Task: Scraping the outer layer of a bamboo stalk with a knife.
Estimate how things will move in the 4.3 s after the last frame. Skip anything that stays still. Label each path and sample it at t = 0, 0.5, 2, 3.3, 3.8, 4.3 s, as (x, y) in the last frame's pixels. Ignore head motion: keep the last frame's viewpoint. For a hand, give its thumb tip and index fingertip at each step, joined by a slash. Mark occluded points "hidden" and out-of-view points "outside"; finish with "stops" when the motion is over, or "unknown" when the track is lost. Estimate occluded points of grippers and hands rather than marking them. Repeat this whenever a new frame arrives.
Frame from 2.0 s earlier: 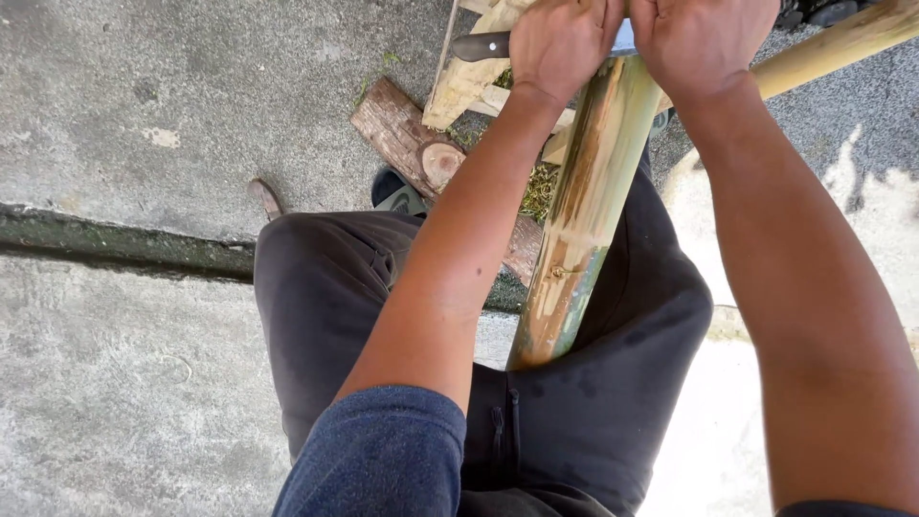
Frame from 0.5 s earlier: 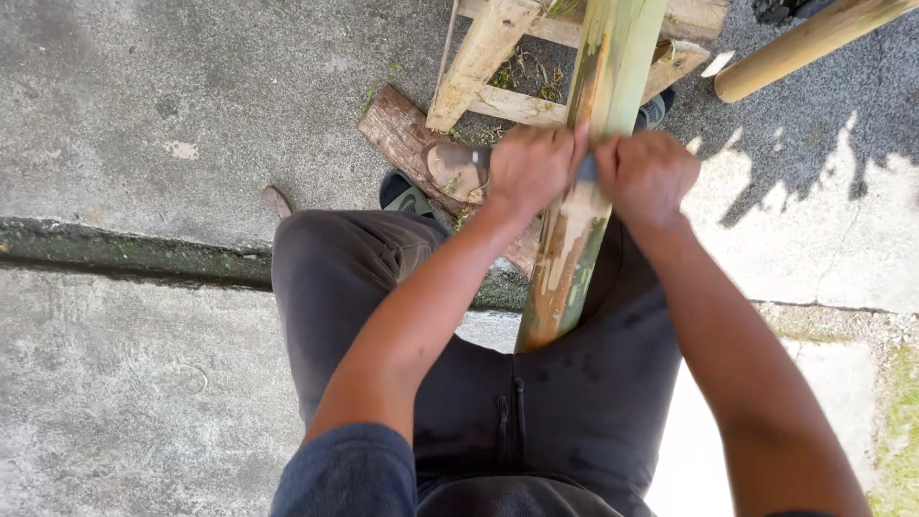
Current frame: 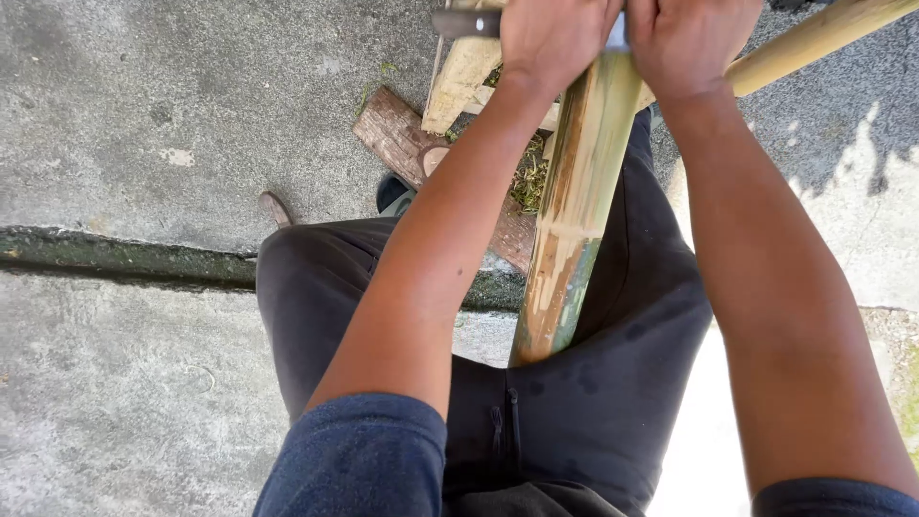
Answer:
knife with dark wooden handle: (553, 29) (540, 166) (678, 133) (641, 132) stops
partly scraped green bamboo stalk: (593, 136) (593, 136) (596, 119) hidden (527, 73) hidden
left hand: outside/(588, 24) (592, 132)/(565, 164) (657, 57)/outside unknown
right hand: outside/(651, 25) (621, 139)/(629, 166) (662, 178)/(643, 193) (633, 171)/(618, 187) stops

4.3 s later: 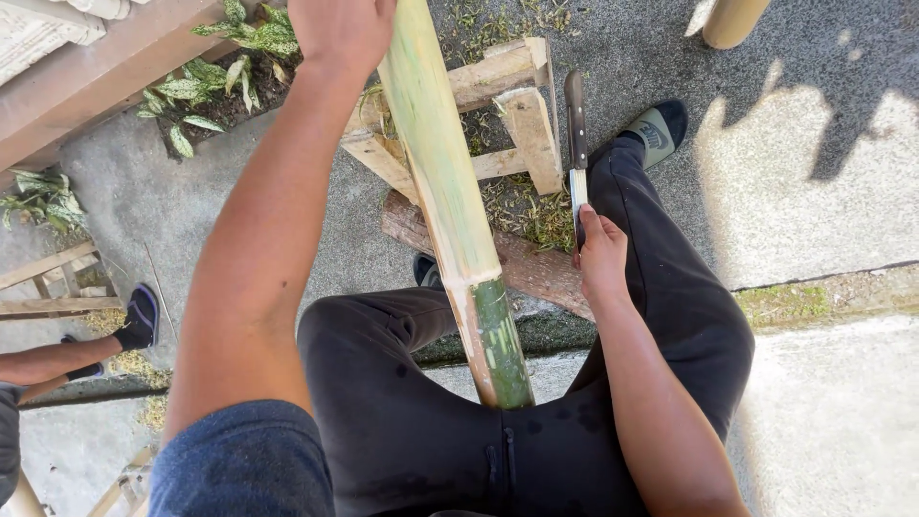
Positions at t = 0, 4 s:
right hand: (586, 205)/(577, 225) (536, 52)/(540, 55)

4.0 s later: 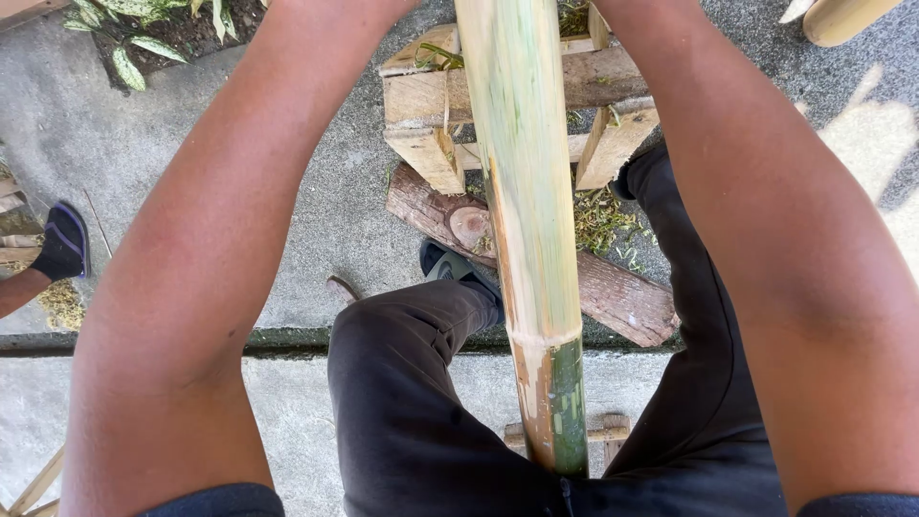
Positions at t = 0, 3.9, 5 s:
knife with dark wooden handle: hidden (798, 92) (814, 101)
right hand: (629, 9)/(632, 13) (763, 153)/(754, 197) (770, 166)/(765, 200)

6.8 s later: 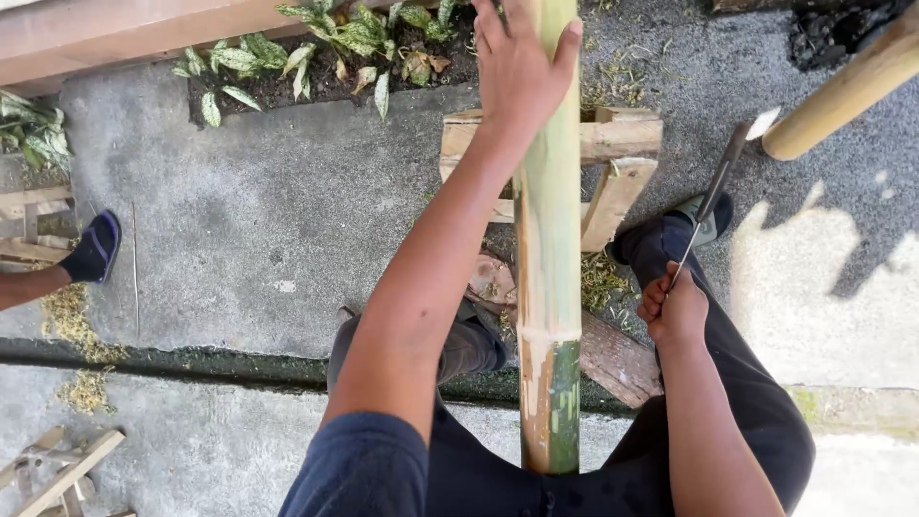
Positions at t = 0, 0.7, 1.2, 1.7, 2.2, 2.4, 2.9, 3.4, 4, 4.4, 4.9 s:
knife with dark wooden handle: (699, 220) (680, 233) (700, 231) (731, 280) (773, 290) (779, 268) (776, 209) (762, 194) (745, 203) (723, 220) (705, 226)
partly scraped green bamboo stalk: (549, 201) (525, 213) (550, 217) (574, 227) (572, 230) (562, 231) (586, 204) (576, 203) (580, 210) (574, 230) (572, 232)
left hand: (578, 22)/outside (560, 32)/outside (523, 259)/(535, 234) (549, 305)/(589, 305) (541, 313)/(580, 306) (528, 331)/(591, 329) (570, 322)/(591, 313) (575, 315)/(567, 300) (571, 324)/(566, 302) (556, 329)/(581, 316) (553, 332)/(585, 317)
right hand: (675, 264)/(669, 280) (657, 273)/(651, 289) (674, 273)/(669, 292) (695, 329)/(686, 343) (718, 330)/(711, 370) (710, 303)/(713, 337) (732, 260)/(729, 287) (717, 246)/(721, 281) (705, 263)/(702, 295) (685, 276)/(684, 314) (675, 273)/(672, 316)

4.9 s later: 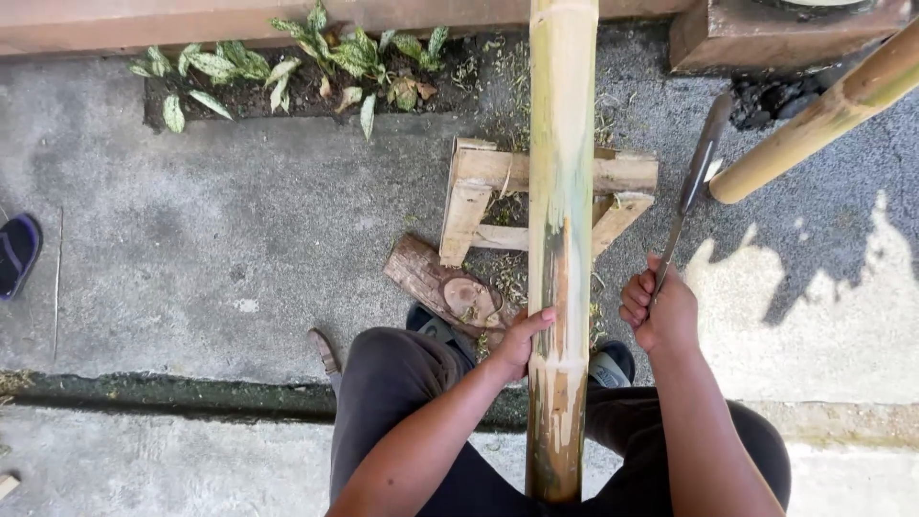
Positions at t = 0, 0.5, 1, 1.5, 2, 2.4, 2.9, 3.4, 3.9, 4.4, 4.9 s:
knife with dark wooden handle: (682, 213) (686, 192) (707, 156) (628, 176) (583, 179) (574, 158) (568, 146) (566, 152) (566, 162) (561, 193) (557, 236)
partly scraped green bamboo stalk: (561, 223) (570, 200) (575, 195) (600, 233) stops
left hand: (549, 308)/(567, 301) (571, 287)/(573, 278) (578, 274)/(575, 270) (620, 270)/(605, 240) (633, 156)/(577, 171) (618, 127)/(566, 158) (603, 112)/(564, 146) (593, 122)/(561, 151) (587, 131)/(559, 162) (584, 164)/(555, 189) (575, 208)/(547, 233)
right hand: (656, 253)/(656, 287) (666, 230)/(666, 256) (687, 204)/(678, 213) (664, 214)/(642, 255) (660, 158)/(664, 195) (650, 124)/(658, 151) (643, 117)/(651, 146) (640, 125)/(649, 154) (638, 134)/(645, 161) (632, 165)/(638, 187) (628, 209)/(636, 233)

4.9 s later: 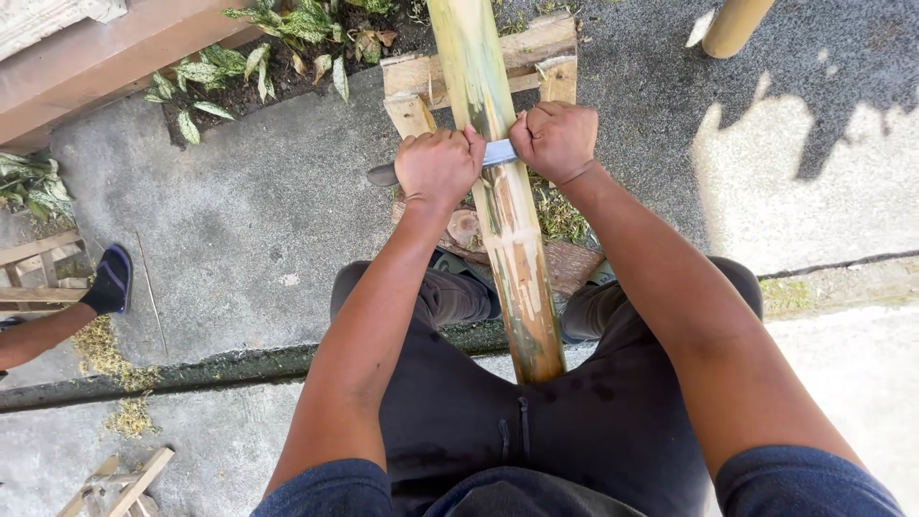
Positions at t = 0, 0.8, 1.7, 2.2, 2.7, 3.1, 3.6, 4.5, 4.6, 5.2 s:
knife with dark wooden handle: (462, 158) (472, 226) (481, 252) (469, 120) (458, 83) (456, 88) (455, 95) (481, 223) (478, 227) (461, 70)
left hand: (467, 127)/(456, 159) (473, 198)/(464, 228) (486, 226)/(476, 254) (478, 89)/(461, 129) (459, 46)/(449, 83) (457, 51)/(446, 87) (457, 60)/(446, 97) (481, 190)/(470, 218) (482, 193)/(470, 218) (468, 32)/(453, 69)
right hand: (519, 113)/(534, 133) (521, 183)/(537, 198) (532, 206)/(548, 223) (524, 78)/(539, 102) (515, 31)/(530, 52) (509, 41)/(525, 61) (511, 50)/(521, 68) (527, 181)/(543, 199) (531, 185)/(547, 204) (520, 29)/(532, 51)

